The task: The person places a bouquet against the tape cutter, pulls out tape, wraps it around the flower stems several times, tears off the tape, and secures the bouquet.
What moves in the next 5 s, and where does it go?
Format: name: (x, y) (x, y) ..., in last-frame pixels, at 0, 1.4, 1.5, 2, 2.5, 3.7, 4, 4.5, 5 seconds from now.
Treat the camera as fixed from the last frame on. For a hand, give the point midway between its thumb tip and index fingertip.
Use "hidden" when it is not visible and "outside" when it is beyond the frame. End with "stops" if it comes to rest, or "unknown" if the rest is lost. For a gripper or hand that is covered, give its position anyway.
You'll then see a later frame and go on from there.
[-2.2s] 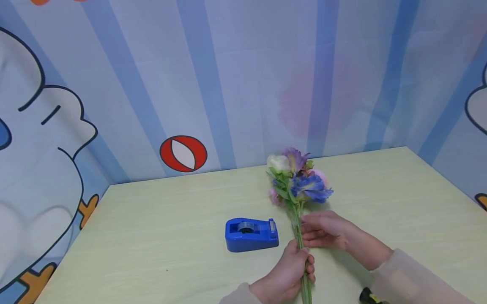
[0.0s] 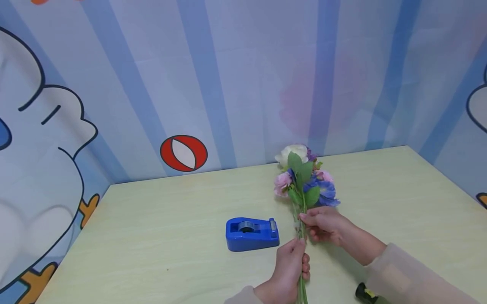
left hand: (302, 234) (311, 253) (311, 254) (309, 240) (308, 236) (309, 245) (309, 244) (299, 231) (300, 234)

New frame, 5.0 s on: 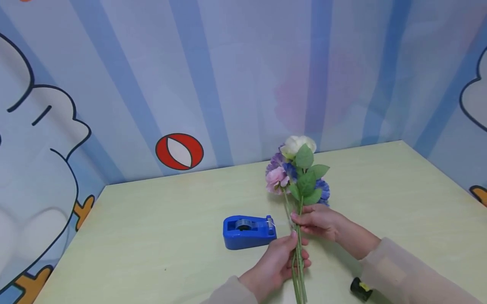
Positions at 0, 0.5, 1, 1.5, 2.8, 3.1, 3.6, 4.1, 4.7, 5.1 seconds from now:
bouquet of artificial flowers: (298, 193) (297, 192) (295, 192) (293, 192) (291, 191) stops
right hand: (289, 211) (287, 212) (283, 210) (286, 211) (284, 209) (282, 209) (279, 210) (280, 209) (277, 212) (278, 209)

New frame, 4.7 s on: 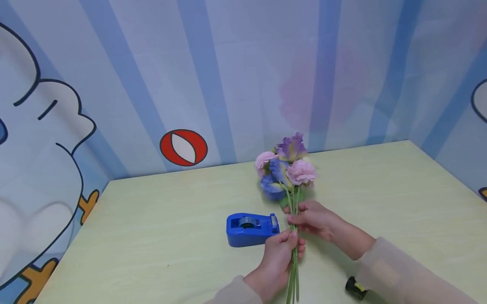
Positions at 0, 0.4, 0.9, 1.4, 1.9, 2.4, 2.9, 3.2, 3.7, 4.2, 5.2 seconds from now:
bouquet of artificial flowers: (291, 188) (292, 188) (300, 186) (302, 187) stops
left hand: (296, 225) (297, 222) (306, 221) (309, 225) (309, 227) (309, 227) (309, 228) (308, 228) (307, 229) stops
right hand: (281, 211) (281, 207) (288, 206) (293, 208) (292, 209) (293, 208) (292, 213) stops

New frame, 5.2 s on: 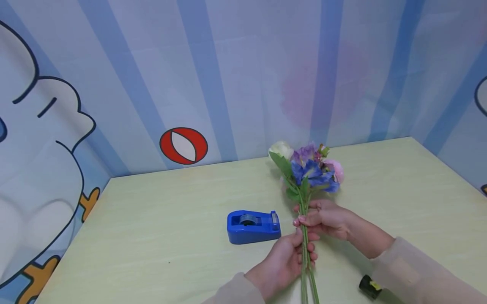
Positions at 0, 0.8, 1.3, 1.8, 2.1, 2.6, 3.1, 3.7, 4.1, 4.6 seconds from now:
bouquet of artificial flowers: (304, 187) (304, 186) (303, 185) (301, 183) (299, 183) (296, 182) (294, 185) stops
left hand: (305, 225) (303, 226) (305, 226) (304, 226) (303, 226) (302, 228) (300, 228) (299, 230) (300, 224) (295, 223)

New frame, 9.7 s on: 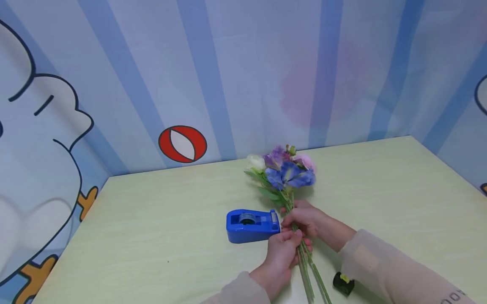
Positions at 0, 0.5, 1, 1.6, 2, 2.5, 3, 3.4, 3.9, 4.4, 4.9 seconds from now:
bouquet of artificial flowers: (286, 187) (289, 184) (290, 180) (292, 176) (292, 174) (290, 175) (292, 174) (293, 176) (293, 175) (289, 175) (295, 174)
right hand: (278, 214) (279, 207) (283, 200) (288, 203) (287, 207) (291, 206) (292, 206) (292, 207) (293, 206) (295, 200) (295, 207)

